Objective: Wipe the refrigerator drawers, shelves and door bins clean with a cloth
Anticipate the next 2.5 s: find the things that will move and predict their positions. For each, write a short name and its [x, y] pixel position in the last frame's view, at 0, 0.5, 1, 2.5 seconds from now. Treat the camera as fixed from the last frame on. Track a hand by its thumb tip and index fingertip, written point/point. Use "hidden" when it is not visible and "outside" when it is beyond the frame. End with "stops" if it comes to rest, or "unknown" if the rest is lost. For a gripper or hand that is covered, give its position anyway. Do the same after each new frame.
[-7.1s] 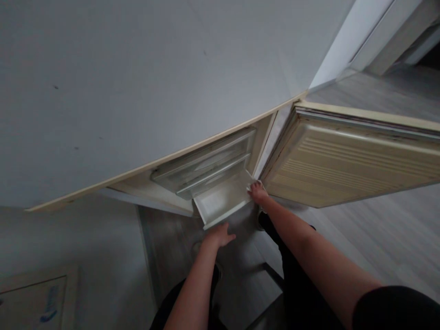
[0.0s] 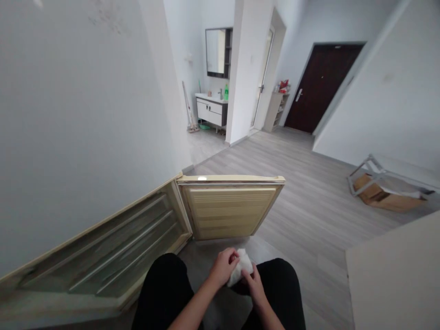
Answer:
white cleaning cloth: [241, 266] [219, 297] [215, 321] [220, 317]
left hand: [237, 260]/[237, 261] [224, 275]/[224, 269] [223, 284]/[219, 284] [206, 284]/[202, 296]
right hand: [242, 269]/[240, 267] [229, 278]/[226, 269] [222, 300]/[228, 301] [254, 286]/[260, 287]

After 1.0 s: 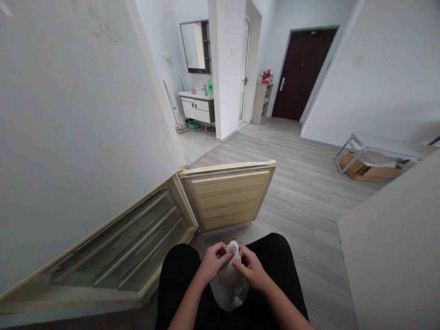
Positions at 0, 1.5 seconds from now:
white cleaning cloth: [230, 280] [234, 267]
left hand: [233, 253]/[230, 254] [219, 244]/[217, 255]
right hand: [233, 262]/[239, 264] [258, 244]/[263, 244]

